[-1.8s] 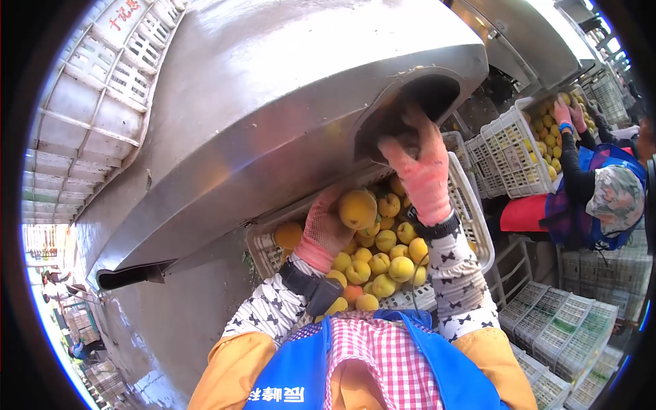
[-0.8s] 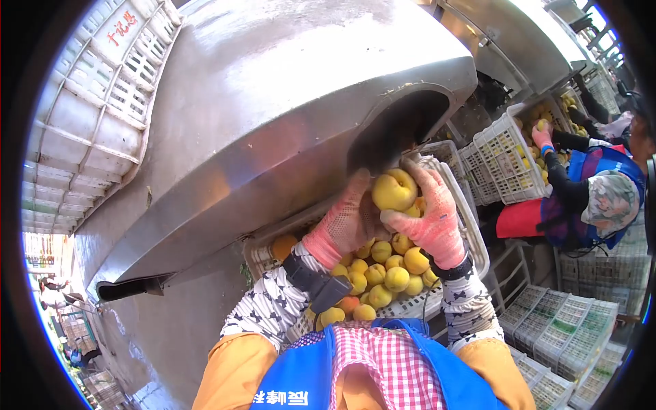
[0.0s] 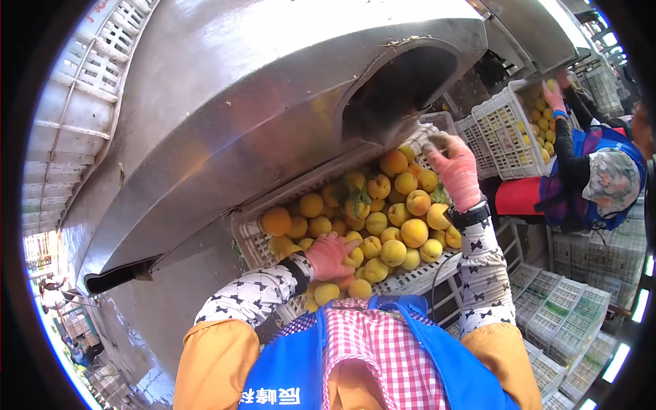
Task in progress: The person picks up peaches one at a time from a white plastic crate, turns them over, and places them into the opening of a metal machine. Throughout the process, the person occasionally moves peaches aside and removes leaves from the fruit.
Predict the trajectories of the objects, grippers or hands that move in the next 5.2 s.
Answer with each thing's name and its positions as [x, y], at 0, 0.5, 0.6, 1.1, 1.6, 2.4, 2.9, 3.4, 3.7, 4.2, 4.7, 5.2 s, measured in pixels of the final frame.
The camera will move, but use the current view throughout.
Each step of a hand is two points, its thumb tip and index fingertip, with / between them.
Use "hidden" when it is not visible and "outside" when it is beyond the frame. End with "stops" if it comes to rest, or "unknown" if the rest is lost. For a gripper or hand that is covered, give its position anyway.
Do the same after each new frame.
yellow-orange peach: [406, 182] [393, 183] [379, 198] [397, 163] hidden hidden hidden hidden hidden hidden hidden hidden
yellow peach: [353, 256] [355, 241] [352, 231] [364, 198] [348, 186] [373, 118] hidden hidden hidden hidden hidden hidden
yellow-orange peach: [394, 162] [394, 162] [394, 162] [394, 162] [394, 162] [394, 162] [394, 162] [394, 165] [390, 180] hidden hidden hidden
left hand: [350, 275]/[354, 242] [365, 246]/[368, 230] [362, 208]/[375, 202] [377, 158]/[392, 162] [320, 179]/[342, 167] [349, 177]/[365, 180] [315, 208]/[328, 207] [363, 203]/[361, 197] [374, 174]/[388, 165] [370, 203]/[368, 196] [373, 208]/[376, 176] [345, 227]/[351, 200]
right hand: [426, 150]/[431, 137] [394, 197]/[398, 172] [385, 216]/[383, 175] [386, 185]/[403, 130] [363, 126]/[386, 87] [360, 133]/[392, 89] [432, 109]/[441, 98] [386, 166]/[398, 166] [379, 211]/[410, 154] [344, 120]/[371, 77] [405, 180]/[408, 163] [420, 170]/[396, 164]

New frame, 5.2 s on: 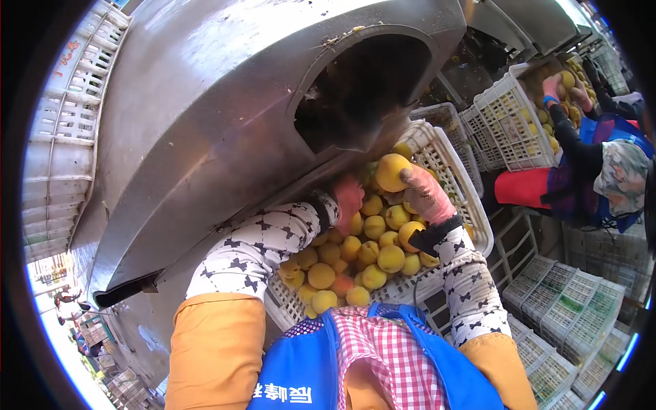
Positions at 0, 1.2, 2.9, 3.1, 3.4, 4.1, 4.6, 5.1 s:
peach with leaves: hidden [325, 247] [341, 198] [349, 217] [355, 176] hidden hidden hidden
yellow-orange peach: hidden hidden hidden hidden hidden [397, 184] [411, 177] [385, 155]
left hand: [340, 233]/[346, 204] [275, 199]/[333, 201] [349, 217]/[349, 193] [335, 199]/[362, 186] [314, 170]/[366, 187] [335, 266]/[330, 246] [337, 269]/[336, 252] [352, 272]/[350, 252]
right hand: [406, 174]/[384, 168] [329, 124]/[350, 90] [355, 231]/[362, 180] [355, 243]/[355, 179] [345, 201]/[367, 143] [408, 130]/[420, 107] [422, 213]/[412, 191] [363, 164]/[394, 126]

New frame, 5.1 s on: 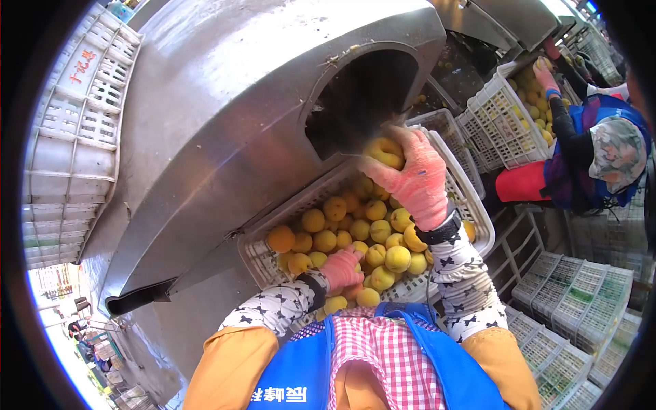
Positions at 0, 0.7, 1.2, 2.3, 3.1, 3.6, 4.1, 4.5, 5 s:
yellow-orange peach: [384, 155] [337, 87] hidden hidden hidden hidden hidden hidden hidden
yellow peach: hidden [391, 252] [327, 243] [294, 237] [360, 257] [353, 131] hidden hidden hidden
peach with a leaf: hidden [373, 275] [323, 281] [299, 273] [332, 298] [324, 252] [343, 207] [365, 173] hidden
yellow peach: hidden hidden [431, 216] [354, 122] hidden hidden hidden hidden hidden
left hand: [362, 275]/[358, 257] [390, 259]/[394, 247] [304, 244]/[334, 239] [268, 240]/[303, 233] [328, 252]/[367, 247] [331, 242]/[329, 218] [324, 194]/[351, 184] [333, 172]/[360, 167] [352, 246]/[349, 228]
right hand: [366, 165]/[391, 130] [358, 117]/[377, 84] [430, 231]/[426, 198] [339, 135]/[359, 100] [362, 286]/[356, 216] [340, 141]/[359, 108] [353, 233]/[357, 185] [353, 193]/[381, 141] [374, 197]/[376, 171]

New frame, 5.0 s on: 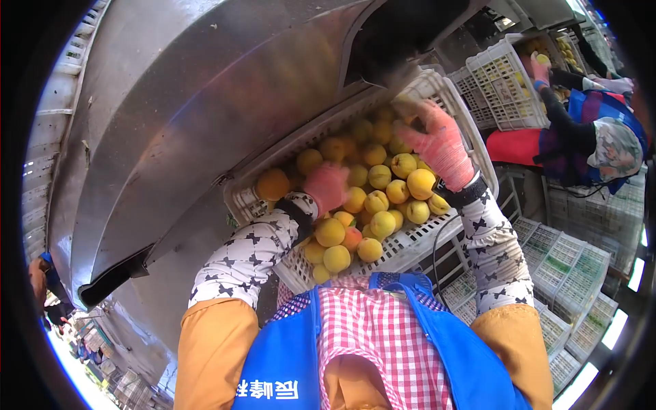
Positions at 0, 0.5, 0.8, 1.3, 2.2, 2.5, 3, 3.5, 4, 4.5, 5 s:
yellow-orange peach: [420, 183] [419, 169] [411, 157] [399, 58] hidden hidden hidden hidden hidden hidden hidden
yellow peach: [354, 199] [376, 196] [378, 188] [359, 162] [396, 139] [418, 126] [393, 63] hidden hidden hidden hidden
yellow peach: hidden hidden hidden hidden hidden hidden hidden [404, 168] [398, 161] [395, 75] hidden
yellow peach: hidden hidden hidden hidden hidden hidden hidden [378, 202] [368, 187] [382, 147] [363, 134]
left hand: [353, 192]/[348, 173] [382, 193]/[381, 186] [393, 149]/[409, 158] [365, 146]/[368, 118] [368, 115]/[400, 119] [379, 115]/[395, 104] [384, 127]/[379, 112] [376, 219]/[376, 193] [379, 179]/[387, 169] [386, 124]/[387, 99] [365, 135]/[377, 121]
right hand: [396, 134]/[398, 106] [421, 177]/[416, 151] [421, 168]/[421, 123] [384, 77]/[415, 38] [392, 169]/[412, 108] [433, 141]/[416, 100] [377, 80]/[412, 42] [420, 86]/[427, 67] [410, 178]/[393, 141] [386, 93]/[414, 55] [378, 151]/[395, 91]

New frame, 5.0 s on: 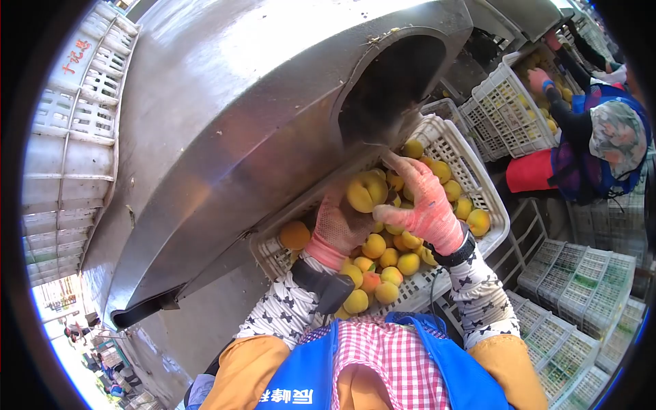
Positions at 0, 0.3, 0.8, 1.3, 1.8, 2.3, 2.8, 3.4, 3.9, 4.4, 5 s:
yellow peach: [366, 192] [379, 160] hidden hidden hidden hidden hidden hidden hidden hidden hidden
yellow-orange peach: hidden hidden [407, 236] [408, 228] [406, 149] hidden hidden hidden hidden hidden hidden
greenish-yellow peach: hidden hidden [395, 222] [395, 222] [395, 222] [395, 222] [388, 208] [402, 196] hidden hidden hidden
orange peach: hidden hidden hidden hidden hidden hidden [327, 218] [333, 189] [320, 201] [329, 197] [330, 203]
yellow peach: hidden hidden [349, 276] [349, 276] [351, 275] [348, 276] [346, 230] [367, 185] [352, 202] [373, 214] [372, 114]
red-blushed peach: hidden hidden hidden hidden hidden hidden [334, 253] [355, 227] [339, 237] [341, 247] [338, 245]
left hand: [366, 193]/[379, 177] [357, 168]/[381, 155] [344, 270]/[345, 241] [327, 267]/[335, 257] [357, 289]/[343, 262] [352, 287]/[344, 260] [310, 216]/[344, 214] [290, 201]/[352, 174] [284, 211]/[338, 195] [282, 202]/[357, 191] [293, 202]/[349, 196]
right hand: [378, 208]/[389, 149] [369, 186]/[403, 130] [392, 147]/[404, 116] [409, 241]/[406, 211] [386, 162]/[402, 111] [396, 125]/[403, 109] [392, 228]/[387, 193] [392, 213]/[409, 152] [352, 124]/[379, 90] [380, 236]/[381, 177] [349, 120]/[382, 94]

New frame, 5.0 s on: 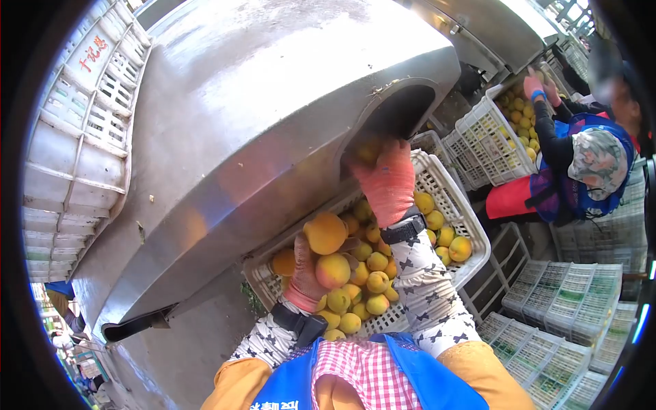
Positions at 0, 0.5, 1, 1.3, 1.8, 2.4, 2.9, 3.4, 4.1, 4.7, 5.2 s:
orange peach: [325, 233] [357, 226] hidden hidden hidden hidden hidden hidden hidden hidden hidden
red-blushed peach: [332, 271] [349, 267] [347, 250] [351, 229] [388, 231] hidden hidden hidden hidden hidden hidden
yellow peach: hidden hidden hidden hidden hidden hidden [385, 244] [415, 205] [360, 115] hidden hidden
left hand: [291, 230]/[341, 226] [350, 241]/[361, 215] [327, 223]/[348, 221] [342, 229]/[352, 214] [380, 236]/[382, 202] [343, 272]/[338, 248] [327, 273]/[328, 250] [328, 284]/[326, 254] [337, 286]/[335, 266] [367, 232]/[388, 232] [362, 235]/[388, 228]
right hand: [344, 156]/[375, 132] [359, 255]/[370, 195] [345, 154]/[365, 118] [366, 239]/[377, 193] [380, 253]/[395, 198] [351, 147]/[368, 117] [390, 253]/[393, 235] [428, 210]/[408, 178] [370, 148]/[392, 106] [377, 274]/[382, 211] [383, 263]/[396, 201]

